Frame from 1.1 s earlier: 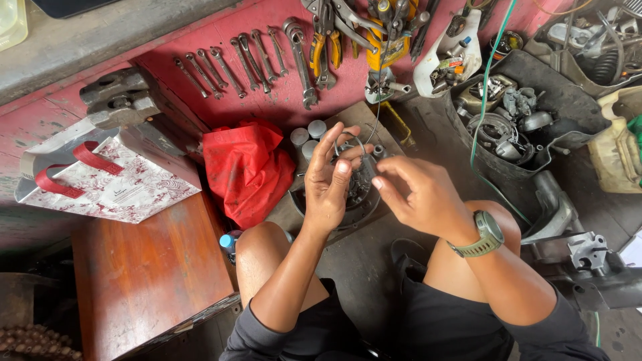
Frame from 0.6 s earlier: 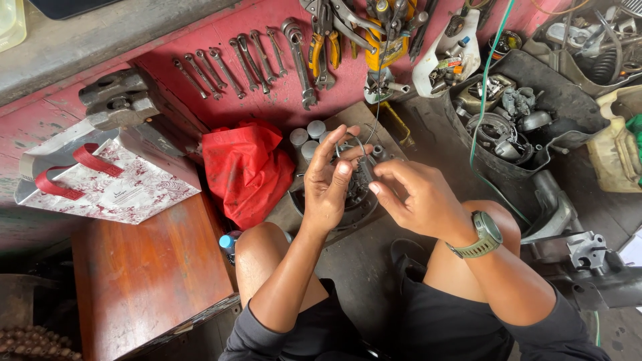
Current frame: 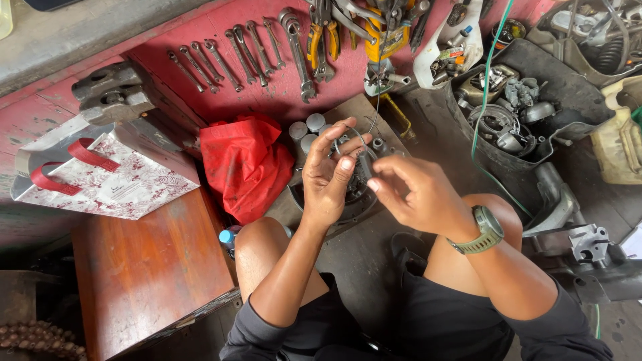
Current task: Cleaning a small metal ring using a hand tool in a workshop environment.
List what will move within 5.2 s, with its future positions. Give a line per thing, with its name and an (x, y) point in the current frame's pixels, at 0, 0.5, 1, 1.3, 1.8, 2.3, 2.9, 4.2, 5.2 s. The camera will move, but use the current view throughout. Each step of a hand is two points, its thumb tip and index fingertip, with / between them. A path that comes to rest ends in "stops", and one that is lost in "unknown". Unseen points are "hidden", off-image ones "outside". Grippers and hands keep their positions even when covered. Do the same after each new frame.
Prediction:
right hand: (375, 182)/(369, 171) (377, 182)/(368, 171) (380, 176)/(371, 166) (379, 175)/(370, 165) (381, 171)/(371, 164) (382, 165)/(374, 158) (379, 177)/(370, 171) stops

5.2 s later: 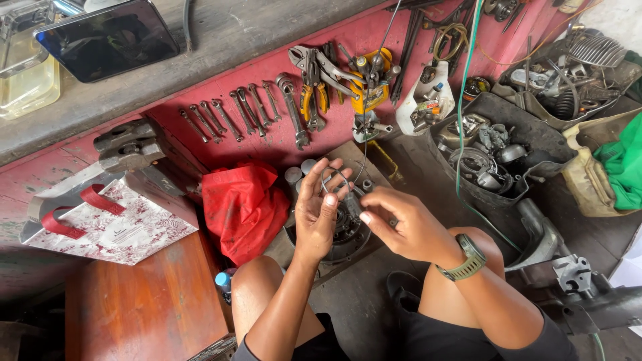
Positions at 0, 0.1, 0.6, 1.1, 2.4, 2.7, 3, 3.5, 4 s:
small dark gray abrasive tool: (353, 206) (358, 198) (351, 211) (356, 198) (357, 196) (356, 196) (355, 197) (356, 196) (361, 193)
left hand: (333, 194)/(323, 161) (332, 195)/(324, 162) (332, 195)/(325, 162) (335, 198)/(324, 161) (340, 201)/(327, 165) (342, 201)/(328, 164) (341, 201)/(326, 164) (333, 201)/(324, 165) (329, 206)/(322, 166)
right hand: (366, 214)/(354, 209) (370, 207)/(360, 200) (363, 219)/(352, 211) (371, 201)/(357, 191) (369, 203)/(359, 193) (369, 201)/(360, 196) (369, 202)/(361, 195) (368, 202)/(358, 194) (374, 198)/(366, 187)

